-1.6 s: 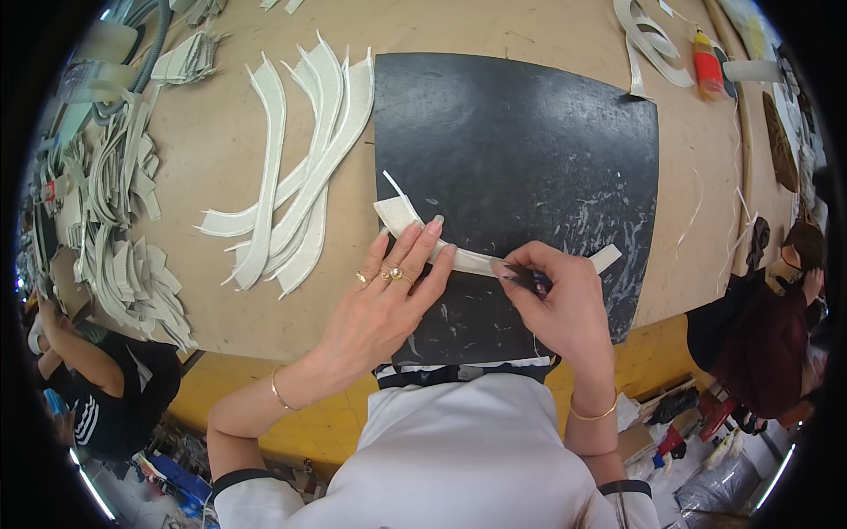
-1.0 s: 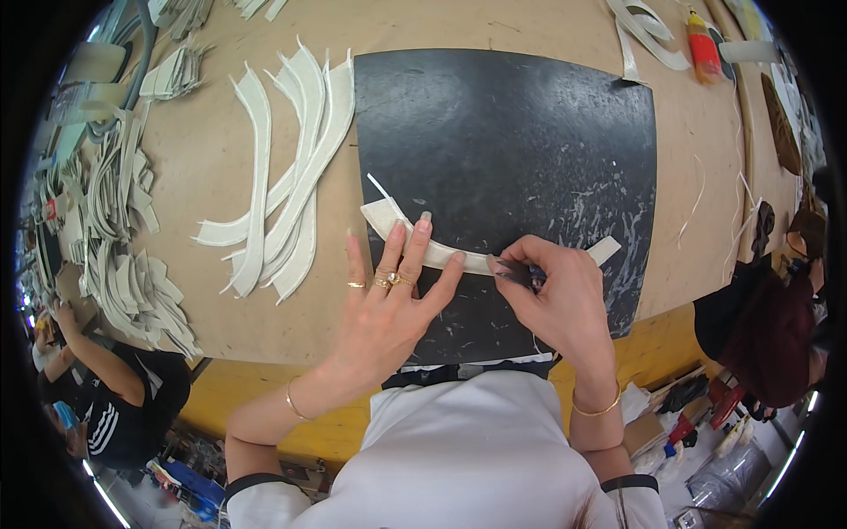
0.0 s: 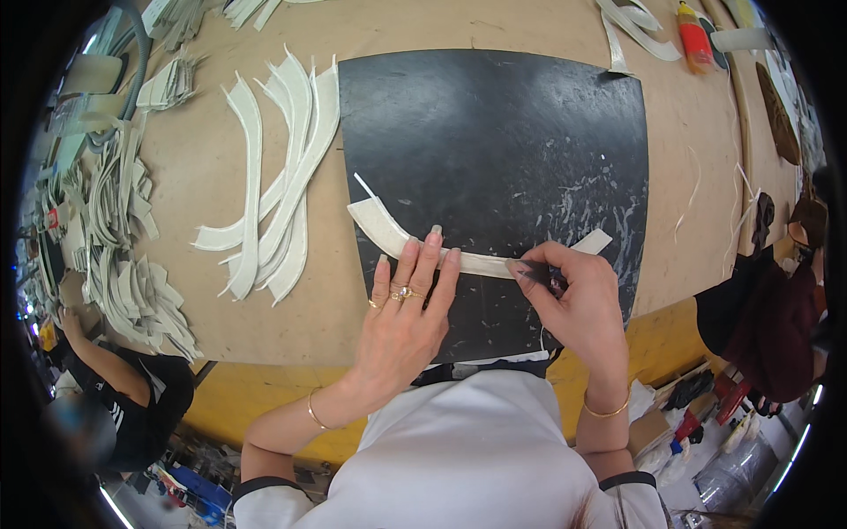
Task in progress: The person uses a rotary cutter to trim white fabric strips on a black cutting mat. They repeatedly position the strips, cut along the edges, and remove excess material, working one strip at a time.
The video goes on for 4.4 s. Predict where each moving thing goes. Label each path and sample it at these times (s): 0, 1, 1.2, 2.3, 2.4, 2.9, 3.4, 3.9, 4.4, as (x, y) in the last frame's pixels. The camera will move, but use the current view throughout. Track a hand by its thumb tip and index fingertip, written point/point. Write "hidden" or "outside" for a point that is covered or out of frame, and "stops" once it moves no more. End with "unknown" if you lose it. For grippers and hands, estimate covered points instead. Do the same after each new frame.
curved white fabric strip: (474, 264) (455, 249) (447, 246) (455, 257) (454, 257) (411, 217) (411, 217) (411, 216) (416, 221)
black thread snips: (543, 274) (500, 262) (475, 252) (537, 278) (536, 278) (504, 262) (530, 269) (519, 267) (542, 270)
thin white tape: (515, 264) (475, 254) (454, 247) (512, 270) (512, 270) (480, 249) (501, 255) (495, 253) (514, 253)
left hand: (431, 308)/(450, 253) (447, 298)/(458, 247) (440, 302)/(437, 245) (474, 318)/(477, 266) (481, 319)/(484, 266) (449, 300)/(455, 238) (453, 302)/(462, 249) (466, 315)/(472, 254) (462, 307)/(469, 248)
right hand: (519, 271)/(527, 266) (488, 268)/(495, 262) (463, 261)/(479, 254) (518, 280)/(528, 275) (518, 278)/(528, 275) (488, 270)/(497, 259) (506, 266)/(516, 264) (504, 269)/(513, 260) (521, 266)/(526, 259)

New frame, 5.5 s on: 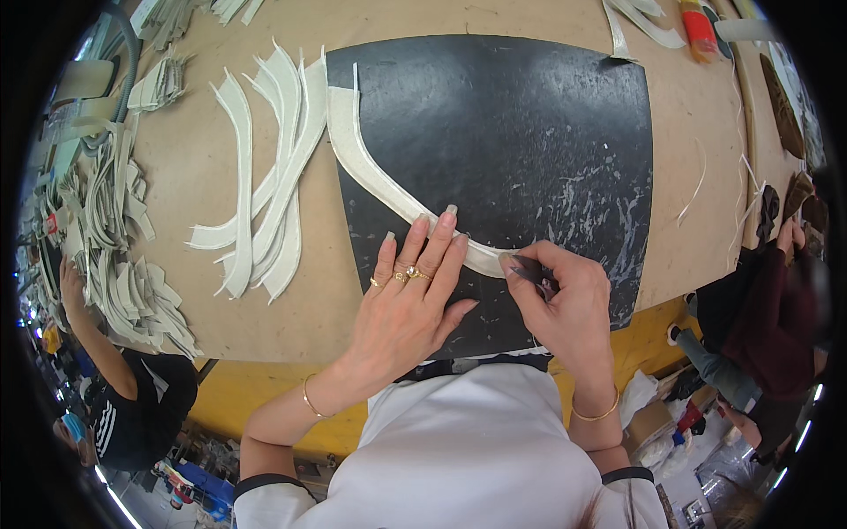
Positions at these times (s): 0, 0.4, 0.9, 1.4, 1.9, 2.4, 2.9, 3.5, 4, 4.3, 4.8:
curved white fabric strip: (417, 214) (416, 214) (417, 217) (433, 203) (436, 208) (428, 207) (421, 203) (400, 205) (407, 208) (416, 210) (413, 212)
black thread snips: (535, 274) (533, 273) (529, 276) (560, 249) (558, 249) (549, 244) (535, 233) (494, 232) (503, 240) (534, 248) (535, 261)
thin white tape: (507, 253) (506, 253) (509, 252) (526, 231) (530, 232) (523, 232) (512, 230) (476, 232) (485, 235) (508, 239) (507, 240)
left hand: (465, 303)/(459, 237) (465, 304)/(466, 245) (465, 305)/(472, 247) (499, 295)/(494, 223) (500, 299)/(492, 229) unknown
right hand: (513, 267)/(518, 266) (511, 267)/(519, 266) (512, 268)/(518, 261) (532, 242)/(541, 239) (533, 250)/(541, 241) (533, 247)/(542, 240) (521, 242)/(532, 231) (485, 248)/(497, 226) (500, 252)/(507, 239) (520, 257)/(524, 246) (517, 261)/(526, 251)

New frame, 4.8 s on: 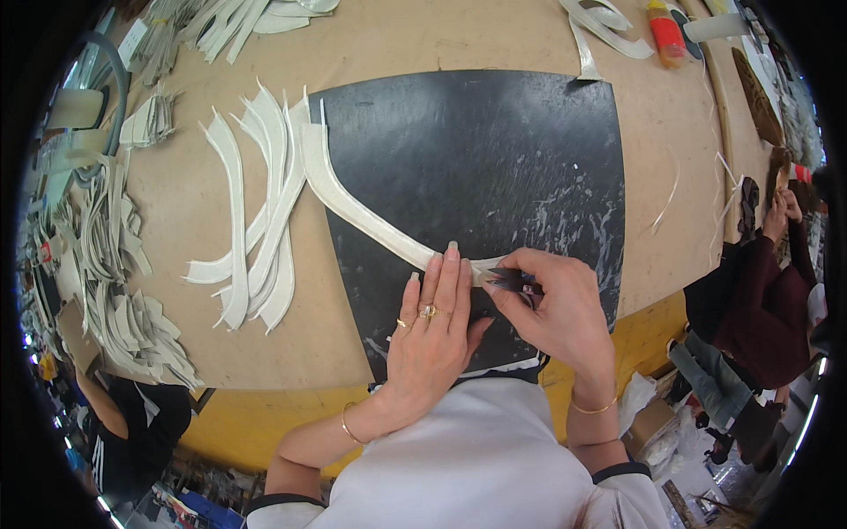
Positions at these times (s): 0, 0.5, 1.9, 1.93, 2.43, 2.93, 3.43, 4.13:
curved white fabric strip: (397, 242) (398, 244) (396, 248) (396, 249) (395, 245) (393, 245) (391, 245) (382, 231)
black thread snips: (515, 280) (528, 267) (500, 281) (494, 289) (538, 250) (532, 254) (530, 255) (631, 204)
thin white tape: (487, 263) (500, 259) (490, 264) (493, 262) (513, 248) (513, 250) (512, 248) (600, 212)
left hand: (477, 319)/(460, 262) (479, 324)/(464, 265) (486, 318)/(468, 269) (483, 316)/(467, 269) (481, 312)/(471, 263) (478, 310)/(472, 262) (473, 308)/(491, 259) (485, 296)/(498, 245)
right hand: (497, 282)/(506, 272) (509, 272)/(518, 267) (497, 284)/(502, 271) (496, 288)/(500, 275) (522, 253)/(531, 247) (522, 258)/(531, 247) (522, 260)/(530, 249) (620, 209)/(631, 200)

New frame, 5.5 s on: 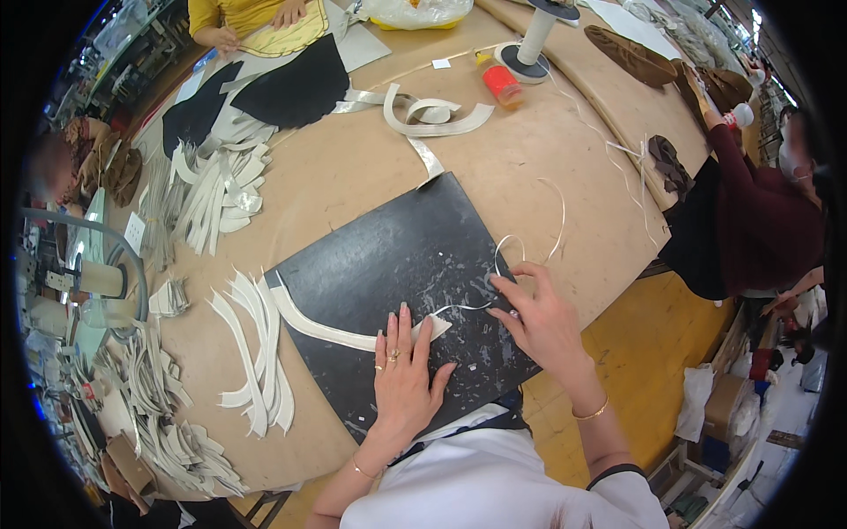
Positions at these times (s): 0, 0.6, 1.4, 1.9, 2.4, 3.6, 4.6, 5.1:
curved white fabric strip: (349, 340) (430, 316) (451, 314) (451, 314) (451, 314) (410, 309) (389, 358) (394, 354)
black thread snips: hidden (606, 483) (496, 401) (478, 392) (482, 397) (491, 410) hidden hidden
thin white tape: (498, 271) (480, 311) (448, 378) (431, 372) (444, 387) (452, 426) (450, 348) (450, 323)
left hand: (448, 365)/(424, 320) (488, 364)/(459, 311) (448, 392)/(457, 383) (433, 385)/(444, 382) (419, 353)/(425, 346) (474, 352)/(440, 302) (441, 386)/(427, 327) unknown
right hand: (498, 316)/(501, 282) (588, 495)/(581, 485) (468, 414)/(463, 398) (445, 406)/(442, 384) (469, 411)/(458, 398) (475, 432)/(466, 423) (485, 357)/(475, 345) (468, 332)/(441, 294)

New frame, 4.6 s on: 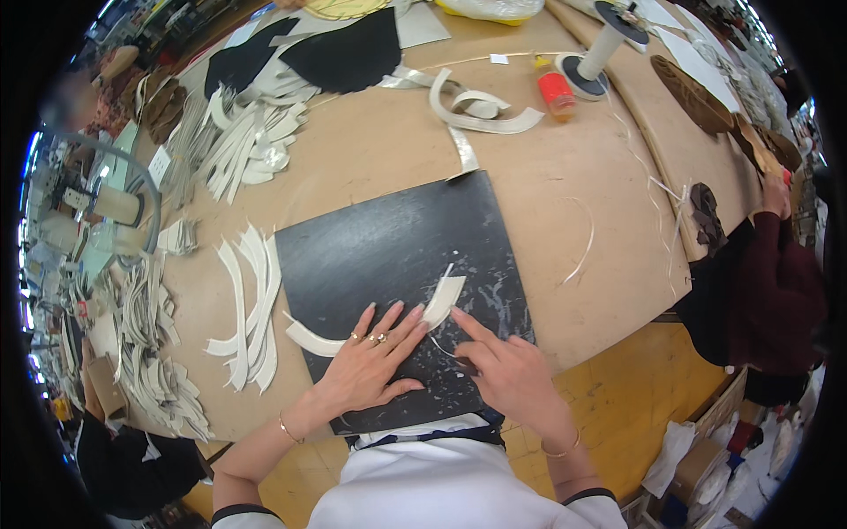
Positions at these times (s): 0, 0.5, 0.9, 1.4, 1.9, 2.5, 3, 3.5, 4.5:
curved white fabric strip: (381, 344) (387, 340) (391, 338) (434, 328) (434, 328) (441, 330) stops
black thread snips: hidden hidden hidden (487, 384) (414, 382) (388, 348) (393, 348) (390, 346) (405, 353)
thin white tape: (443, 349) (449, 323) (498, 355) (440, 372) (377, 373) (362, 336) (362, 335) (362, 335) (379, 346)
right hand: (476, 367)/(469, 352) (466, 337)/(448, 293) (475, 313)/(464, 277) (454, 391)/(447, 392) (384, 382)/(388, 379) (371, 346)/(392, 355) (374, 348)/(391, 354) (373, 343)/(394, 354) (386, 352)/(403, 362)

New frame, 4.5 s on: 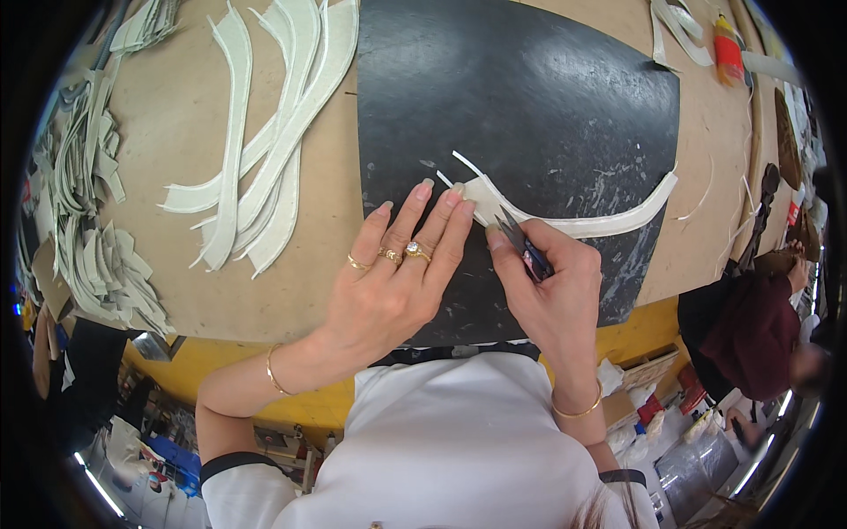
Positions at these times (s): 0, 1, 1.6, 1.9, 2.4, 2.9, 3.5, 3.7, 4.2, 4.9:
curved white fabric strip: (566, 227) (562, 224) (561, 224) (560, 224) (559, 222) (555, 221) (521, 213) stops
black thread snips: (525, 247) (549, 260) (539, 253) (544, 261) (545, 253) (539, 233) (469, 206) (468, 205) (474, 213) (508, 224)
thin white tape: (486, 225) (503, 236) (502, 235) (502, 237) (506, 237) (503, 234) (444, 209) (442, 207) (444, 205) (475, 220)
left hand: (431, 250)/(454, 208) (427, 269)/(466, 227) (424, 275)/(469, 231) (429, 276)/(470, 229) (422, 272)/(475, 229) (449, 274)/(480, 234) (388, 254)/(423, 200) (392, 252)/(434, 201) (414, 266)/(441, 208) (413, 276)/(454, 216)
right hand: (497, 239)/(514, 258) (516, 248)/(529, 248) (512, 253)/(524, 248) (512, 266)/(525, 252) (519, 246)/(532, 241) (520, 239)/(533, 243) (460, 218)/(476, 228) (459, 216)/(477, 226) (460, 221)/(478, 224) (489, 227)/(503, 227)

